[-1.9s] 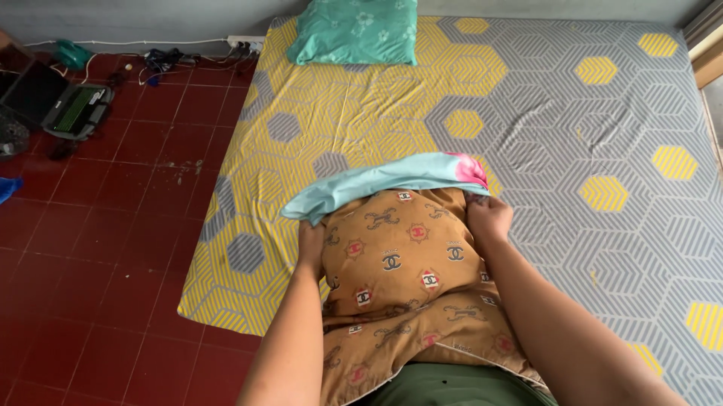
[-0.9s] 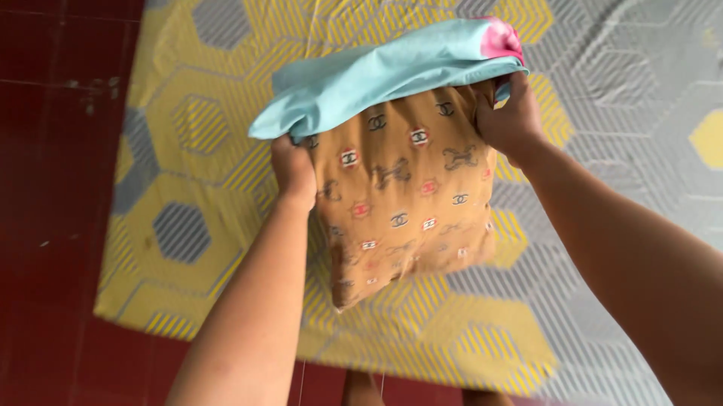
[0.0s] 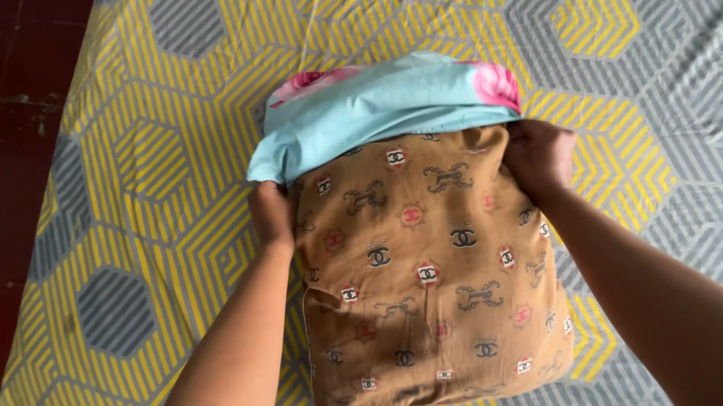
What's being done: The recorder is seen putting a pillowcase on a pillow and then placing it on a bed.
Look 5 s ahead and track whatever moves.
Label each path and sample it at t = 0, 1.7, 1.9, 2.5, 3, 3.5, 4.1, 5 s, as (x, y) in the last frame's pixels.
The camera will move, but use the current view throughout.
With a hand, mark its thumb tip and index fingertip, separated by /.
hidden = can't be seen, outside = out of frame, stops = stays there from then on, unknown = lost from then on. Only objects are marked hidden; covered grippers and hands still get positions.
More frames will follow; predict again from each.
brown patterned pillow: (427, 254) (524, 246) (510, 227) (514, 224) (491, 205) (465, 195) (435, 250) (434, 247)
light blue pillowcase with pink roses: (390, 104) (335, 126) (381, 101) (371, 110) (374, 87) (405, 67) (402, 109) (405, 75)
left hand: (283, 188)/(284, 176) (467, 75)/(446, 15) (435, 125)/(412, 82) (404, 170)/(390, 159) (377, 166)/(317, 134) (362, 120)/(336, 94) (341, 157)/(332, 150) (365, 78)/(348, 33)
right hand: (514, 132)/(520, 137) (569, 43)/(551, 32) (488, 129)/(511, 64) (464, 162)/(490, 89) (461, 141)/(480, 43) (487, 111)/(501, 95) (469, 163)/(484, 147) unknown

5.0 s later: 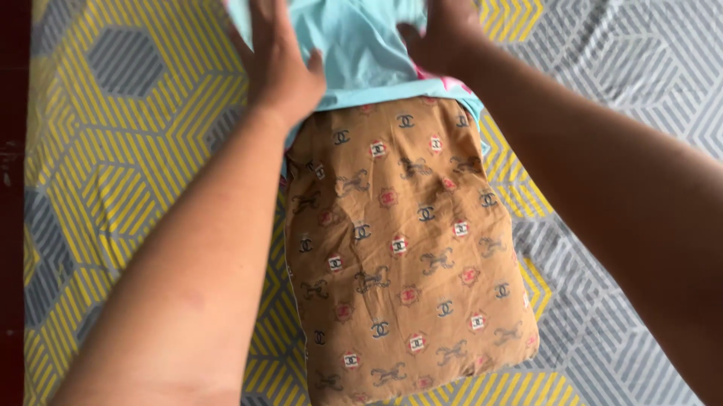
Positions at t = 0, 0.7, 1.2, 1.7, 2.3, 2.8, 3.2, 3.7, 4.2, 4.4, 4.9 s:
brown patterned pillow: (401, 231) (401, 231) (401, 231) (401, 237) (399, 210) (395, 237) (388, 237) (385, 241) (399, 256) (404, 265) (400, 235)
light blue pillowcase with pink roses: (356, 45) (358, 44) (367, 90) (365, 87) (355, 64) (358, 107) (343, 110) (349, 125) (362, 104) (363, 114) (365, 76)
left hand: (312, 53)/(283, 1) (307, 115)/(302, 109) (301, 146)/(290, 141) (278, 170)/(277, 170) (302, 118)/(292, 92) (277, 191)/(263, 180) (292, 188)/(283, 171) (276, 191)/(268, 174) (290, 210)/(287, 208) (286, 220)/(283, 214) (289, 189)/(283, 178)

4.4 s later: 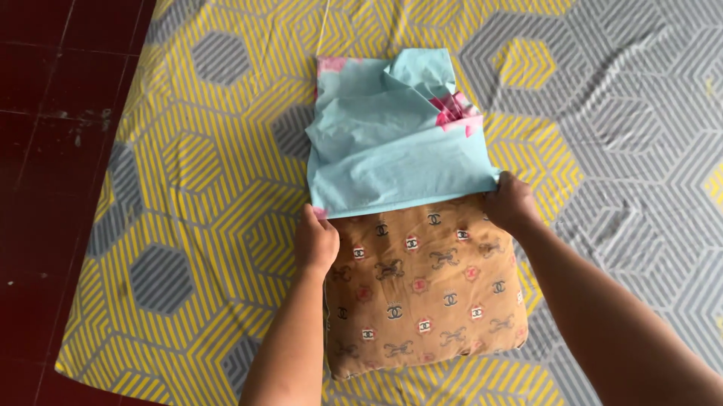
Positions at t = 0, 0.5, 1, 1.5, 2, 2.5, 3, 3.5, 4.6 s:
brown patterned pillow: (418, 265) (417, 240) (448, 234) outside (516, 383) (521, 361) (476, 363) outside outside
light blue pillowcase with pink roses: (398, 138) (403, 108) (431, 29) hidden (470, 145) (468, 77) (466, 194) (505, 205) (464, 299)
left hand: (321, 216)/(319, 211) (326, 192)/(321, 183) (282, 97)/(290, 98) unknown
right hand: (485, 188)/(498, 186) (482, 174)/(495, 169) (597, 57)/(589, 59) unknown

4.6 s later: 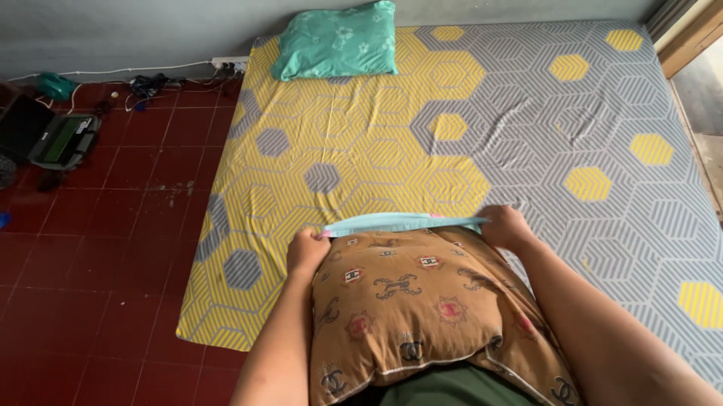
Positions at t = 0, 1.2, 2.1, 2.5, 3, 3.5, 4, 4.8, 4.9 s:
brown patterned pillow: (418, 293) (420, 293) (389, 219) (386, 222) (386, 214) (389, 223) (392, 218) (395, 214) (390, 212)
light blue pillowcase with pink roses: (398, 222) (396, 200) (370, 146) (373, 156) (374, 151) (377, 154) (379, 150) (369, 148) (366, 149)
left hand: (327, 232)/(318, 241) (329, 223)/(342, 205) (338, 192)/(348, 173) (317, 207)/(318, 201) (337, 182)/(337, 179) (338, 198)/(339, 192) (339, 190)/(338, 185) (351, 195)/(351, 189) (348, 193)/(346, 187)
right hand: (485, 227)/(478, 220) (468, 205)/(470, 202) (427, 174)/(422, 172) (430, 181)/(428, 179) (420, 174)/(421, 171) (427, 190)/(431, 181) (403, 191)/(415, 172) (372, 195)/(371, 184) (364, 194)/(364, 183)

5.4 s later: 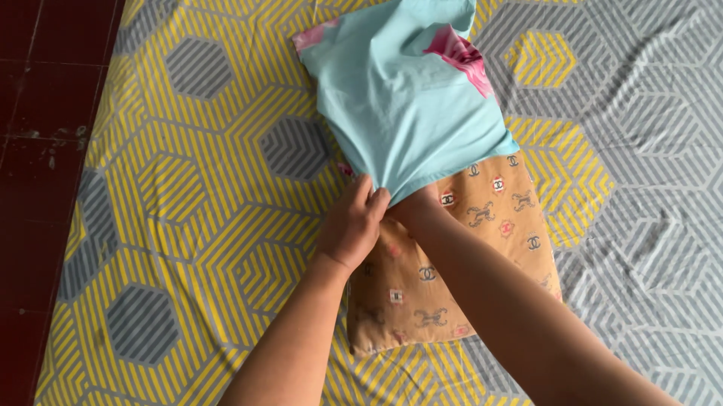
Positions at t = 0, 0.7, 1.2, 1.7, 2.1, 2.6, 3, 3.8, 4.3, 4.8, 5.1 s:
brown patterned pillow: (446, 226) (457, 223) (437, 228) (467, 241) (429, 250) (420, 245) (415, 249) (427, 255) (428, 248) (427, 218) (446, 207)
light blue pillowcase with pink roses: (407, 96) (427, 98) (413, 108) (421, 120) (413, 136) (406, 124) (425, 133) (409, 137) (408, 130) (421, 105) (417, 98)
left hand: (373, 198)/(376, 194) (382, 208)/(392, 201) (405, 181)/(415, 152) (451, 201)/(454, 205) (384, 228)/(396, 209) (485, 178)/(497, 166) (525, 203)/(535, 202) (461, 218)/(471, 207) (376, 201)/(358, 170) (310, 161)/(317, 146) (318, 157)/(339, 149)
right hand: (370, 164)/(353, 154) (397, 172)/(402, 140) (398, 186)/(399, 150) (374, 191)/(379, 167) (418, 189)/(418, 167) (450, 175)/(447, 168) (482, 186)/(490, 185) (507, 187)/(504, 175) (505, 198)/(496, 192) (524, 173)/(518, 171) (531, 167)/(522, 170)

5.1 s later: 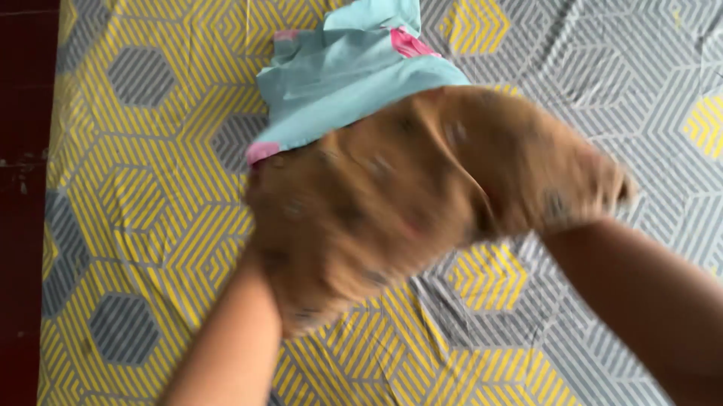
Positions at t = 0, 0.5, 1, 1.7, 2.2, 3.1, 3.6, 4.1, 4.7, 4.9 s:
brown patterned pillow: (401, 180) (422, 197) (395, 239) (416, 287) (404, 301) (405, 280) (380, 258) (417, 270) (438, 279) (438, 279)
light blue pillowcase with pink roses: (352, 77) (366, 83) (369, 115) (390, 167) (377, 176) (373, 169) (372, 176) (391, 190) (411, 181) (419, 182)
left hand: (268, 150)/(289, 138) (271, 168)/(267, 143) (271, 186)/(267, 201) (389, 276)/(392, 241) (455, 258)/(468, 235) (448, 236)/(447, 225) (453, 247)/(461, 239) (405, 263)/(423, 239) (352, 270)/(346, 233) (351, 265)/(345, 236)
right hand: (474, 128)/(469, 132) (536, 143)/(520, 160) (487, 178)/(495, 162) (453, 286)/(494, 233) (442, 325)/(464, 263) (444, 297)/(439, 257) (411, 254)/(408, 231) (430, 240)/(426, 215) (376, 271)/(369, 245) (366, 265)/(367, 253)

